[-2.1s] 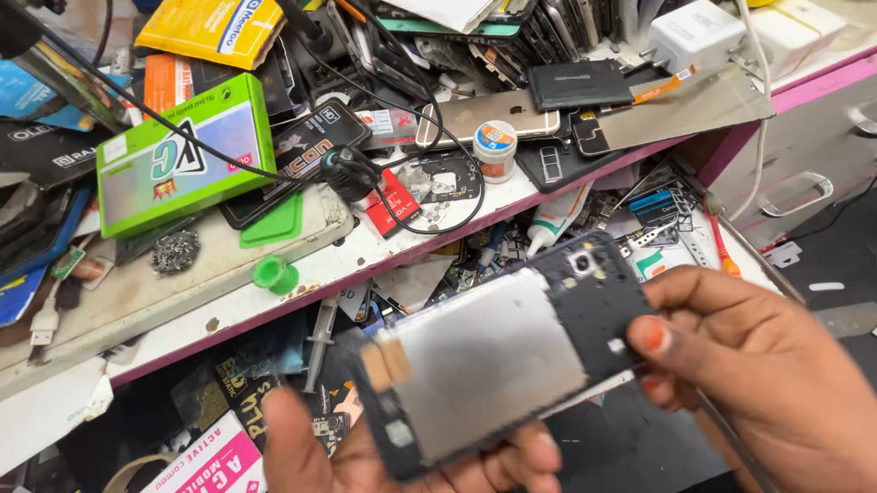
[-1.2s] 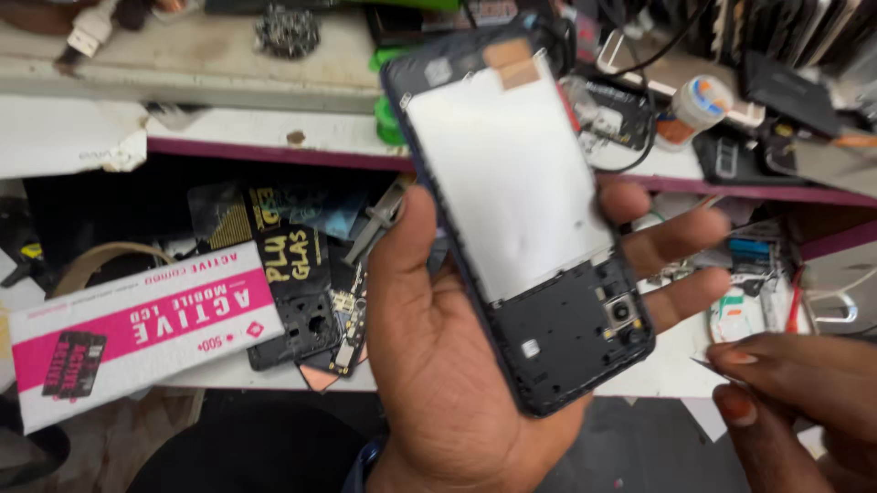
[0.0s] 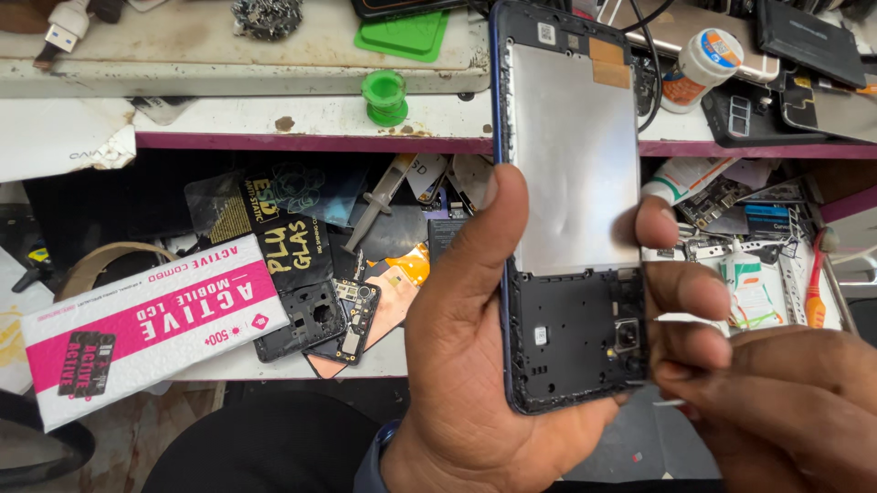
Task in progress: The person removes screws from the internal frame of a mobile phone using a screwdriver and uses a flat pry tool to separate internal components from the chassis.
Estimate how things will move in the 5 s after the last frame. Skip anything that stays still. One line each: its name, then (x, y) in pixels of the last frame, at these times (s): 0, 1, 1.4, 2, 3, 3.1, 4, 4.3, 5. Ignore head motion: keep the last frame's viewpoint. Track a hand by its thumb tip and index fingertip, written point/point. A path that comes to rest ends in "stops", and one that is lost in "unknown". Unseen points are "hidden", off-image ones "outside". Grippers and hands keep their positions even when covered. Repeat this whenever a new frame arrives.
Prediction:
opened smartphone with silver plate: (570, 205) (562, 232) (572, 227) (558, 235) (546, 236) (546, 237) (523, 242) (529, 238) (522, 239)
thin metal pry tool: (674, 403) (680, 424) (656, 417) (625, 420) (636, 421) (635, 421) (659, 367) stops
left hand: (481, 217)/(622, 248) (474, 222)/(594, 232) (495, 213)/(603, 241) (479, 219)/(592, 238) (461, 213)/(586, 294) (459, 217)/(583, 294) (418, 230)/(572, 254) (429, 236)/(579, 247) (434, 248)/(558, 171)
right hand: (661, 386)/(688, 382) (669, 406)/(682, 395) (650, 400)/(659, 392) (644, 411)/(637, 403) (629, 402)/(644, 396) (625, 402)/(643, 395) (671, 388)/(688, 360) (666, 389)/(686, 369) (667, 367)/(673, 359)

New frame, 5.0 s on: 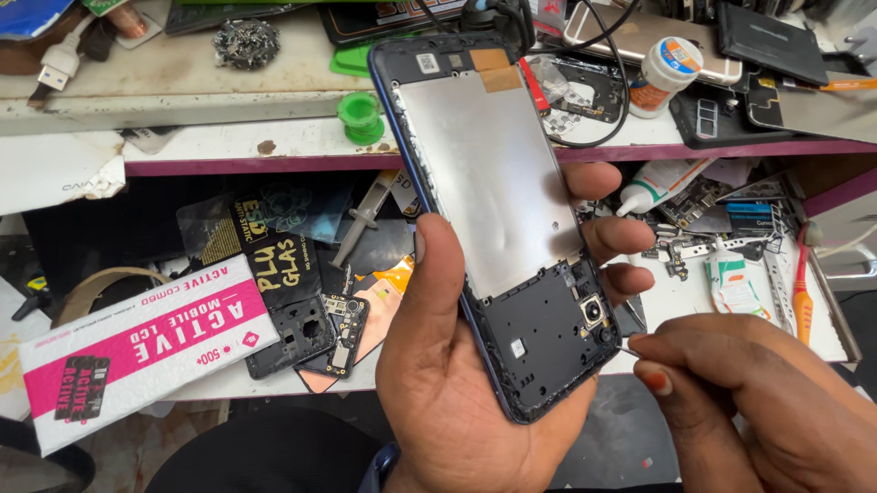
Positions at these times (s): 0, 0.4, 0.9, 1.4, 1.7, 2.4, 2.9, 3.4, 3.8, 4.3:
opened smartphone with silver plate: (500, 219) (501, 221) (490, 226) (483, 226) (479, 226) (473, 229) (475, 228) (479, 234) stops
thin metal pry tool: (634, 353) (650, 349) (660, 354) (657, 354) (648, 353) (639, 360) (644, 355) (646, 357) (642, 354) (640, 353)
left hand: (410, 226)/(539, 151) (414, 246)/(596, 190) (400, 266)/(598, 184) (390, 270)/(602, 179) (387, 274)/(591, 179) (379, 276)/(548, 156) (383, 266)/(553, 148) (384, 265)/(537, 144) (374, 258)/(508, 158) (377, 251)/(528, 172)
right hand: (646, 353)/(652, 345) (657, 339)/(649, 326) (651, 355)/(670, 343) (641, 367)/(671, 348) (656, 354)/(666, 352) (649, 351)/(649, 354) (656, 370)/(653, 349) (644, 363)/(653, 349) (652, 360)/(656, 361) (654, 366)/(656, 361)

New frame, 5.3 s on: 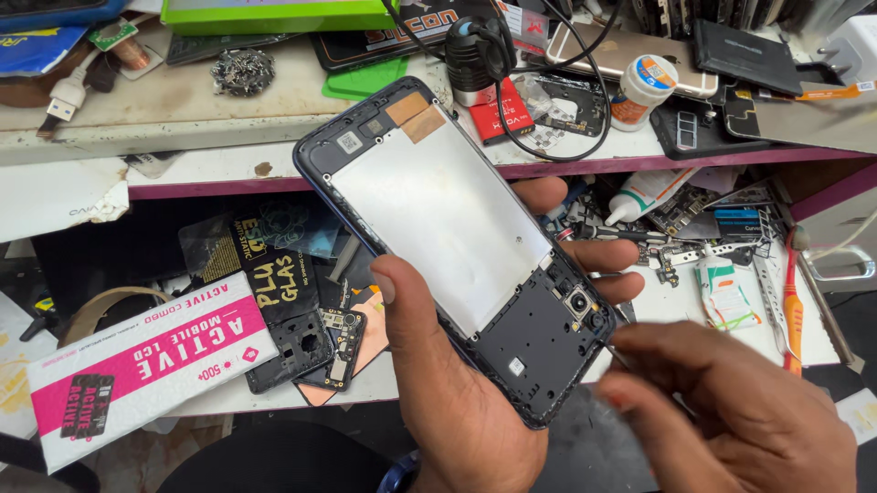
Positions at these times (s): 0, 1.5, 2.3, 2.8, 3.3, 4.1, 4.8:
thin metal pry tool: (633, 367) (611, 355) (619, 373) (607, 366) (604, 373) (599, 372) (607, 381)
left hand: (358, 260)/(503, 175) (354, 274)/(500, 177) (356, 277)/(498, 181) (356, 277)/(496, 180) (362, 275)/(501, 182) (353, 277)/(495, 178) (362, 278)/(491, 181)
right hand: (619, 382)/(627, 346) (611, 372)/(623, 360) (601, 383)/(627, 363) (611, 377)/(622, 369) (602, 379)/(607, 383) (609, 391)/(619, 378) (591, 404)/(617, 379)

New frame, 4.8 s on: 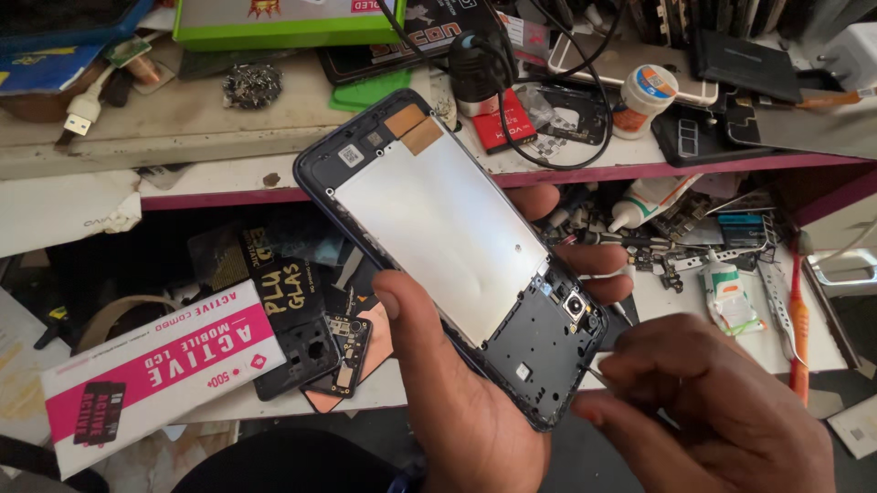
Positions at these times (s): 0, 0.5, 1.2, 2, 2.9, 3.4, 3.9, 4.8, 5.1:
thin metal pry tool: (607, 383) (599, 376) (597, 379) (590, 377) (593, 389) (584, 382) (584, 376) (610, 399) (600, 376)
left hand: (366, 283)/(491, 187) (358, 288)/(488, 181) (364, 280)/(486, 181) (363, 278)/(486, 181) (366, 279)/(495, 180) (355, 283)/(483, 176) (353, 290)/(475, 169) (355, 290)/(491, 183) (358, 286)/(476, 177)
right hand: (591, 406)/(617, 381) (589, 395)/(608, 377) (595, 389)/(596, 377) (597, 387)/(599, 387) (592, 405)/(600, 391) (602, 390)/(598, 384) (597, 386)/(602, 380) (585, 409)/(612, 377) (592, 383)/(605, 374)

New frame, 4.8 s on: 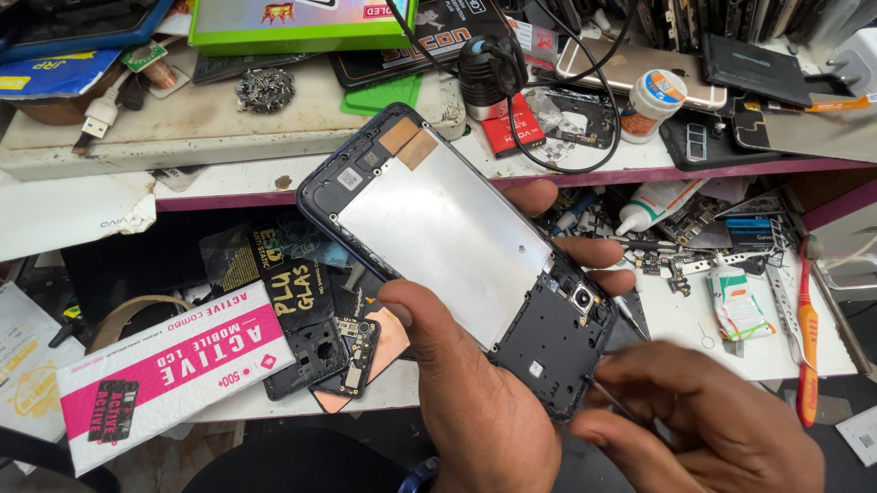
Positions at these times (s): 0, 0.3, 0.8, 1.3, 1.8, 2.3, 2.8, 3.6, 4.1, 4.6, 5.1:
thin metal pry tool: (619, 405) (610, 382) (609, 390) (615, 398) (596, 392) (592, 389) (592, 391) (603, 400) (615, 409) (592, 394) (583, 394)
left hand: (371, 295)/(501, 190) (373, 291)/(486, 185) (365, 317)/(519, 233) (383, 298)/(514, 199) (386, 293)/(532, 207) (383, 293)/(490, 187) (384, 305)/(506, 195) (384, 299)/(487, 185) (399, 312)/(506, 199) (399, 301)/(499, 191) (397, 299)/(493, 196)
right hand: (594, 414)/(622, 383) (602, 389)/(614, 379) (595, 405)/(622, 387) (590, 412)/(611, 386) (599, 402)/(602, 389) (600, 393)/(599, 396) (599, 402)/(597, 396) (585, 414)/(606, 388) (590, 420)/(611, 379) (587, 413)/(597, 382) (597, 411)/(596, 394)

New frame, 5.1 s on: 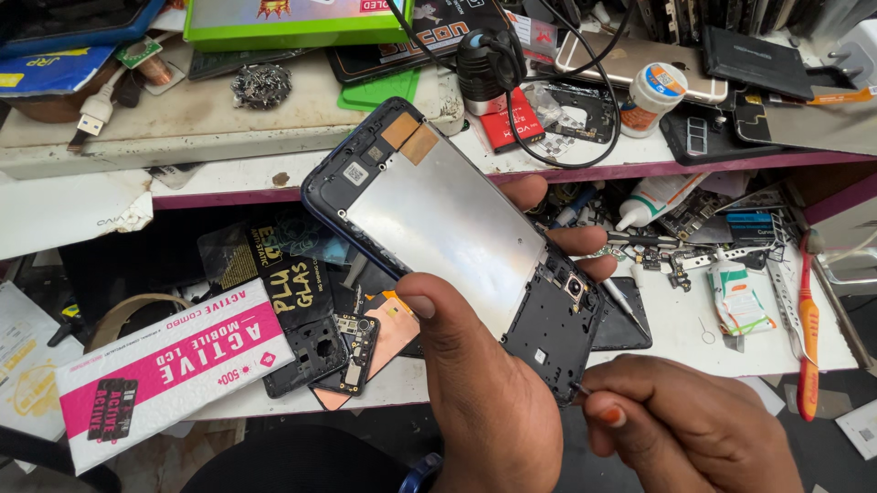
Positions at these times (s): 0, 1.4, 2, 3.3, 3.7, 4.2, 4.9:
opened smartphone with silver plate: (459, 246) (458, 248) (455, 259) (450, 266) (451, 267) (450, 264) (454, 278)
thin metal pry tool: (582, 390) (592, 393) (616, 375) (606, 353) (618, 361) (605, 350) (600, 338)
left hand: (395, 293)/(491, 190) (409, 309)/(496, 186) (470, 294)/(456, 180) (451, 246)/(424, 175) (450, 240)/(500, 199) (442, 239)/(447, 175) (452, 246)/(439, 184)
right hand: (597, 407)/(595, 390) (593, 412)/(602, 407) (604, 392)/(624, 380) (609, 370)/(618, 359) (614, 380)/(613, 343) (609, 363)/(613, 355) (606, 356)/(613, 352)

